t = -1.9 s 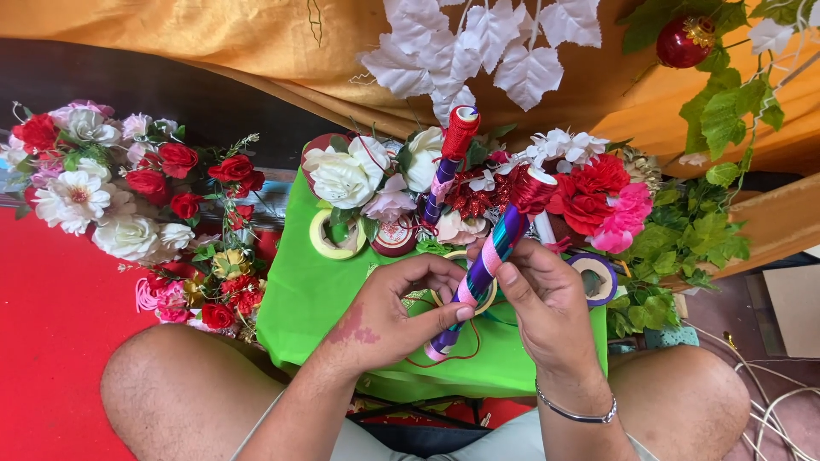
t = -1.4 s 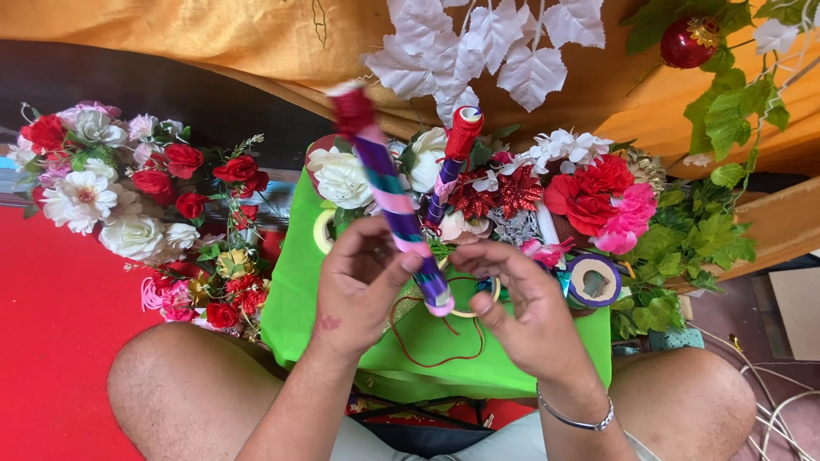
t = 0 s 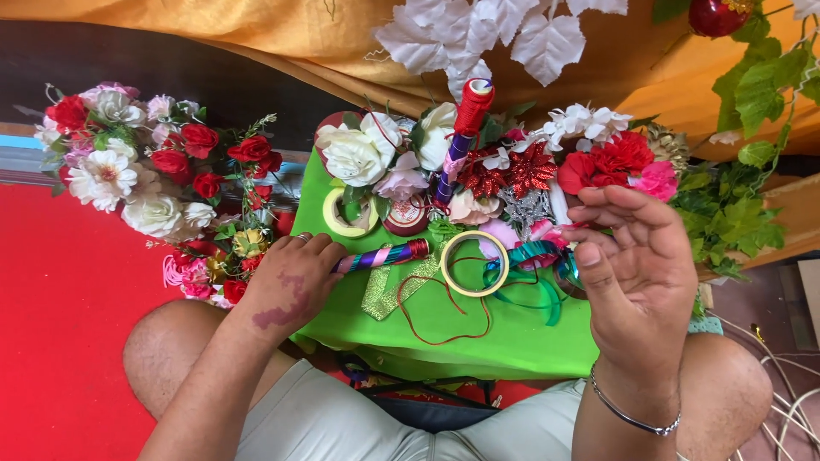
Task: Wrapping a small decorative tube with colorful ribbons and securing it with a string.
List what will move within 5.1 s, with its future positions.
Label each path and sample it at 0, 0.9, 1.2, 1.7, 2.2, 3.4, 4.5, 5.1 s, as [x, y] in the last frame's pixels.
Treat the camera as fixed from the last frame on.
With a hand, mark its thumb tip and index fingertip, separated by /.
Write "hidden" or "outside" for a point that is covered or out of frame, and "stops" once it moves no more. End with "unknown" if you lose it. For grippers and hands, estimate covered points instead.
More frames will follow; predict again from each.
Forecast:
short red string: [438, 341] [440, 309] [468, 319] [406, 230] [360, 242] [429, 296] [425, 290] [425, 290]
long red string: [382, 132] [382, 132] [382, 132] [382, 132] [382, 132] [382, 132] [385, 137] [377, 34]
left hand: [350, 267]/[342, 260] [423, 356]/[433, 315] [383, 333]/[400, 338] [247, 226]/[268, 232] [156, 249]/[177, 260] [408, 267]/[407, 265] [391, 267]/[394, 260] [380, 272]/[404, 259]
right hand: [584, 241]/[609, 196] [434, 351]/[437, 348] [521, 320]/[517, 309] [529, 251]/[526, 230] [557, 247]/[549, 238] [454, 225]/[453, 217] [399, 166]/[401, 150] [398, 26]/[390, 15]

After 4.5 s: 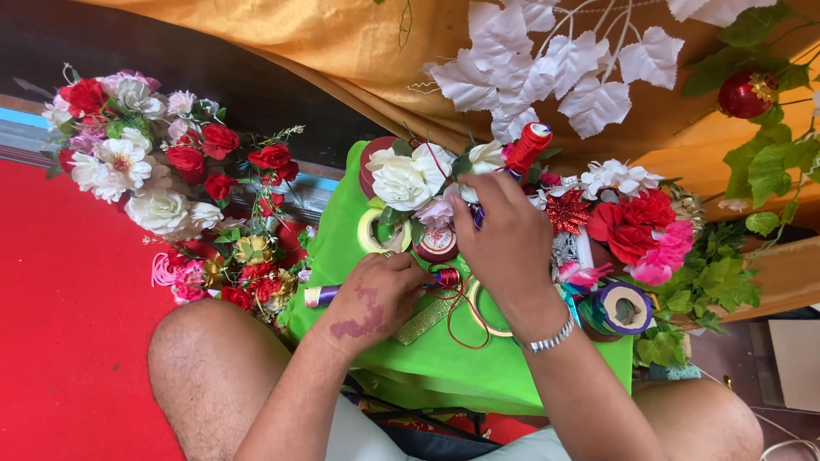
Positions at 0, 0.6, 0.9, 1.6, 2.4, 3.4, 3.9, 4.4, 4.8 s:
long red string: [438, 166] [479, 80] [600, 127] [316, 336] [273, 352] [403, 403] [432, 366] [378, 244] [560, 213]
left hand: [425, 292]/[428, 286] [410, 296]/[434, 285] [434, 285]/[437, 266] [196, 325]/[210, 354] [82, 292]/[79, 300] [59, 265]/[68, 288] [49, 268]/[74, 277] [298, 204]/[310, 196] [457, 223]/[455, 216]
right hand: [454, 196]/[459, 182] [517, 79]/[516, 69] [659, 125]/[679, 118] [442, 338]/[442, 330] [454, 401]/[482, 399] unknown

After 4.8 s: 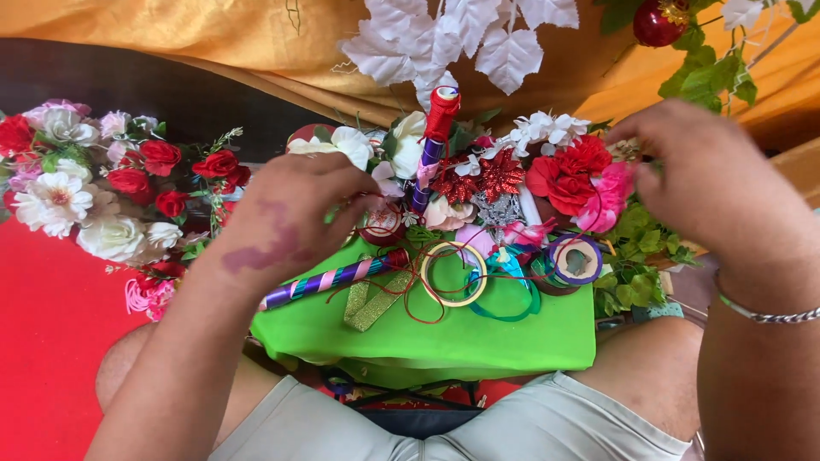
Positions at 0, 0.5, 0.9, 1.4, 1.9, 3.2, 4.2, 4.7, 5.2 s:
ribbon-wrapped decorative tube: [333, 278] [333, 278] [333, 278] [333, 278] [327, 277] [371, 242] [404, 267] [433, 250] [435, 251]
long red string: [487, 173] [475, 204] [457, 236] [398, 243] [521, 320] [435, 249] [453, 242] [443, 239] [440, 233]
left hand: [372, 201]/[371, 194] [368, 209]/[393, 188] [258, 266]/[260, 238] [295, 310]/[274, 266] [288, 308]/[280, 280] [368, 224]/[381, 187] [403, 219]/[420, 222] [431, 245]/[440, 224] [436, 244]/[440, 237]
right hand: [639, 168]/[617, 137] [482, 254]/[470, 260] [401, 289]/[390, 290] [433, 224]/[415, 225] [792, 245]/[733, 262] [458, 269]/[463, 257] [474, 262]/[482, 247] [444, 256]/[476, 256] [442, 256]/[486, 272]

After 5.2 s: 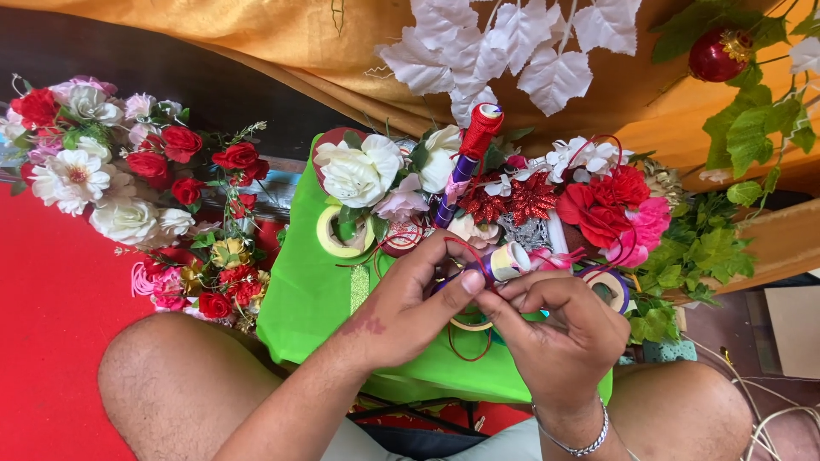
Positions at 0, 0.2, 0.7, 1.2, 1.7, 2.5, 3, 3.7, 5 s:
ribbon-wrapped decorative tube: [468, 279] [469, 274] [463, 276] [462, 281] [426, 328] [443, 297] [440, 309] [443, 314] [422, 335]
long red string: [479, 262] [483, 272] [470, 262] [475, 275] [491, 309] [474, 270] [475, 272] [473, 288] [502, 334]
left hand: [475, 276]/[477, 266] [472, 267]/[469, 267] [468, 267]/[471, 263] [463, 268]/[462, 270] [492, 342]/[477, 336] [464, 268]/[473, 259] [466, 266]/[463, 277] [466, 278]/[464, 291] [502, 369]/[481, 339]
right hand: [478, 286]/[526, 310] [470, 302]/[513, 301] [488, 291]/[504, 282] [497, 292]/[507, 293] [511, 303]/[526, 313] [489, 291]/[495, 296] [503, 291]/[507, 296] [505, 297]/[512, 301] [493, 310]/[500, 310]

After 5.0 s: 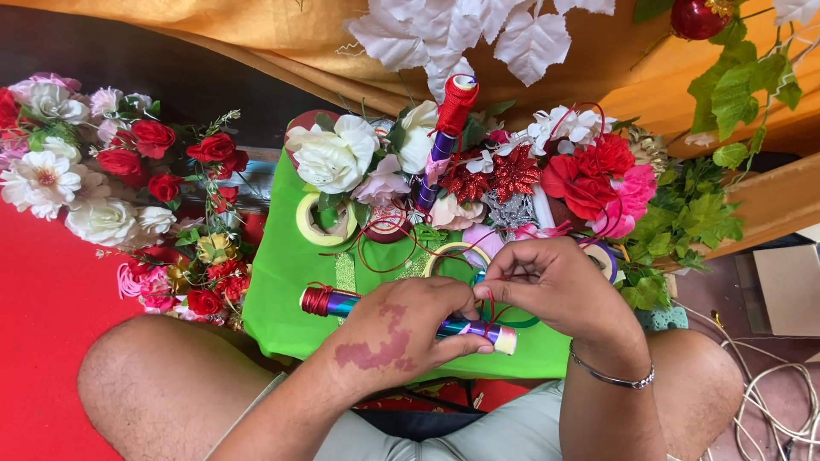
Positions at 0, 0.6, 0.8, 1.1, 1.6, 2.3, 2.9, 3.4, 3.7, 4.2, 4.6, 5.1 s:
ribbon-wrapped decorative tube: [407, 320] [404, 292] [417, 272] [422, 284] [432, 283] [432, 270] [426, 267] [414, 269] [425, 264] [402, 279] [423, 268] [429, 290]
long red string: [488, 314] [466, 266] [453, 247] [448, 249] [458, 252] [447, 264] [445, 260] [455, 252] [460, 249] [448, 256] [445, 257] [454, 282]
left hand: [489, 348]/[467, 320] [471, 282]/[466, 266] [455, 258]/[452, 252] [451, 254]/[449, 265] [454, 252]/[450, 270] [438, 236]/[421, 275] [441, 235]/[438, 238] [444, 243]/[445, 237] [444, 248]/[455, 232] [428, 235]/[429, 238] [422, 227]/[424, 237] [443, 255]/[440, 262]
right hand: [479, 289]/[486, 289] [470, 291]/[472, 286] [466, 281]/[476, 272] [454, 269]/[459, 253] [460, 260]/[475, 256] [447, 273]/[456, 272] [453, 271]/[470, 268] [464, 265]/[480, 264] [465, 263]/[482, 260] [453, 277]/[475, 284] [460, 277]/[478, 277] [473, 295]/[482, 260]

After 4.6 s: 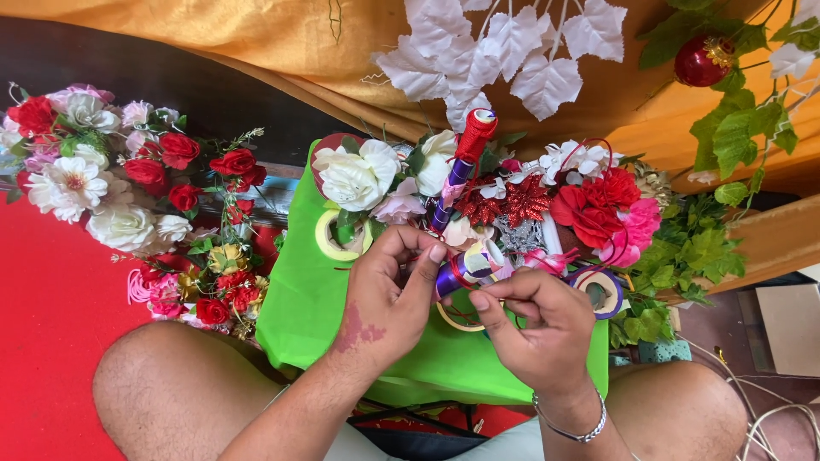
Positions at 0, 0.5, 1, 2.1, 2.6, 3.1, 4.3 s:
ribbon-wrapped decorative tube: [438, 284] [444, 306] [411, 330] [422, 322] [406, 326] [398, 304] [405, 325]
long red string: [460, 275] [467, 300] [487, 339] [471, 315] [490, 328] [469, 293] [492, 326]
left hand: [440, 246]/[440, 256] [459, 273]/[455, 280] [489, 333]/[473, 326] [463, 291]/[464, 294] [489, 316]/[468, 314] [453, 273]/[446, 269] [487, 310]/[467, 317]
right hand: [474, 295]/[490, 296] [484, 314]/[494, 280] [504, 318]/[512, 323] [508, 314]/[506, 317] [502, 313]/[511, 319] [478, 321]/[489, 328] [509, 313]/[520, 318]

